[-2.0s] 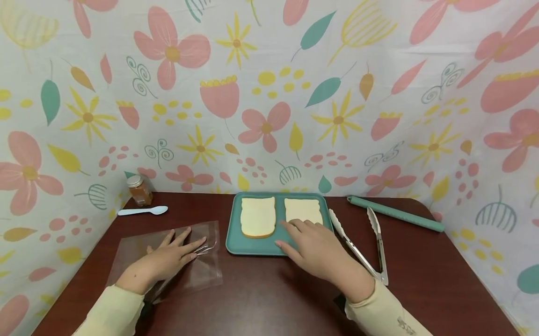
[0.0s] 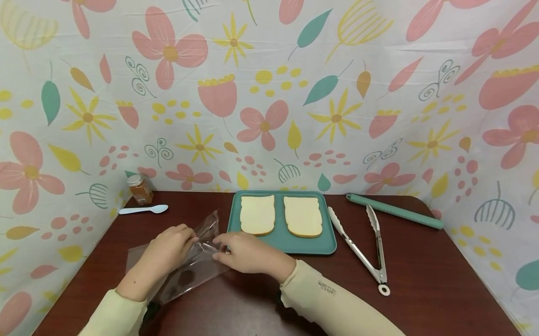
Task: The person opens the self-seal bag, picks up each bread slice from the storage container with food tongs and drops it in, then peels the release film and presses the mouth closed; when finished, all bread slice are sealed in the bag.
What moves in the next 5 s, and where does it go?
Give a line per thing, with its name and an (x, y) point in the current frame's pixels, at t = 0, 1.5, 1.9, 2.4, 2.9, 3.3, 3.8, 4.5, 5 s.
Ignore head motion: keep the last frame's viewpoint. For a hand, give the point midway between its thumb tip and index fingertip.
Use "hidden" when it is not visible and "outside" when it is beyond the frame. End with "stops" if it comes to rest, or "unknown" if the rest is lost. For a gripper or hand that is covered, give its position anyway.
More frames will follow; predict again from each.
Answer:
left hand: (205, 243) (198, 240) (186, 241) (184, 238) (183, 235) (175, 235) (177, 230) (211, 232) (209, 234)
right hand: (223, 249) (224, 241) (219, 241) (216, 243) (216, 240) (215, 239) (211, 235) stops

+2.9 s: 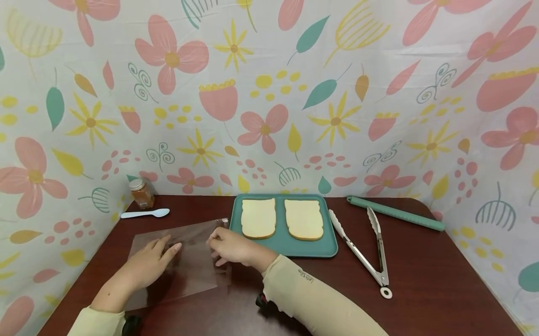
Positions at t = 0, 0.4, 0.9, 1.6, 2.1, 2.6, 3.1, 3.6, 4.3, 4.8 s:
left hand: (184, 239) (176, 238) (178, 233) (212, 235) (211, 237) (211, 238) (211, 237) stops
right hand: (217, 243) (216, 242) (212, 238) (212, 238) (212, 239) (239, 229) (296, 216) (344, 207) (383, 217) (382, 236)

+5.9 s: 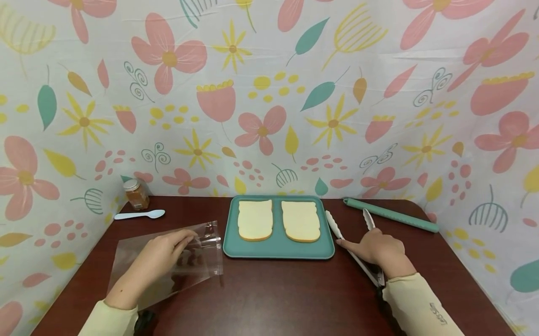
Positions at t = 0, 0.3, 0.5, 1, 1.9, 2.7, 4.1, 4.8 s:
metal food tongs with white tips: (363, 250) (361, 247) (361, 242) (346, 220) (280, 232) (265, 242) stops
right hand: (366, 238) (368, 233) (369, 231) (354, 212) (290, 224) (273, 233) stops

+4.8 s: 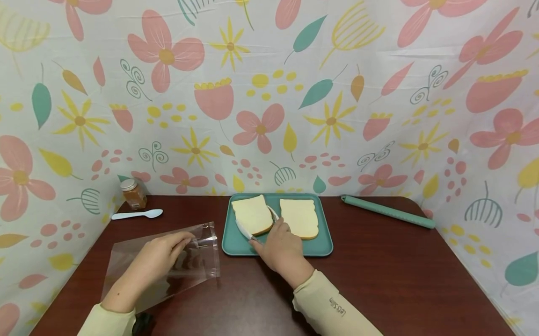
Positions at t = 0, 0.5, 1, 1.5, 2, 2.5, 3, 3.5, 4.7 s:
metal food tongs with white tips: (268, 239) (270, 236) (274, 232) (276, 232) (282, 240) (282, 253) (272, 256) (271, 256) (262, 255)
white bread slice: (253, 216) (253, 215) (256, 211) (250, 211) (244, 226) (235, 253) (226, 260) (225, 260) (215, 263)
right hand: (275, 231) (277, 229) (284, 226) (284, 227) (286, 237) (279, 253) (271, 256) (270, 256) (261, 256)

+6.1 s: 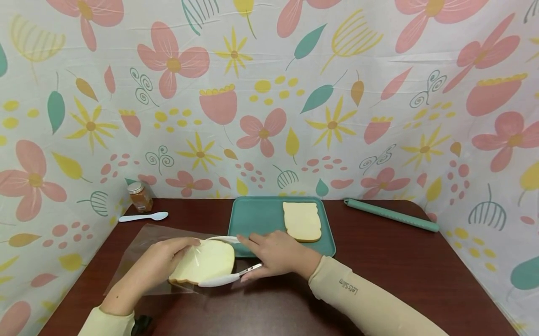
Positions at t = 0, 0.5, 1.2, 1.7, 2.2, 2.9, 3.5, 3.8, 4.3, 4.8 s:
clear self-seal plastic bag: (168, 262) (168, 260) (172, 261) (172, 266) (173, 267) (177, 269) (176, 268) (174, 269) stops
metal food tongs with white tips: (250, 256) (248, 256) (243, 257) (239, 260) (235, 261) (230, 260) stops
white bread slice: (204, 262) (204, 261) (202, 261) (199, 266) (195, 268) (193, 265) (192, 268) stops
right hand: (249, 259) (247, 259) (244, 259) (240, 261) (236, 264) (232, 261) stops

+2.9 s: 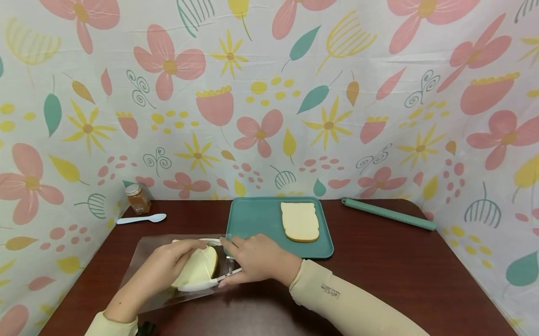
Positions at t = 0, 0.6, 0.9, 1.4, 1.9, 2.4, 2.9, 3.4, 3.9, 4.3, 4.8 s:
metal food tongs with white tips: (228, 260) (225, 263) (224, 264) (222, 264) (224, 262) (237, 261) (260, 261) (282, 241) (305, 231) (311, 235) (316, 238)
right hand: (230, 262) (229, 263) (228, 264) (226, 264) (228, 264) (239, 263) (263, 260) (287, 239) (313, 226) (318, 231) (324, 236)

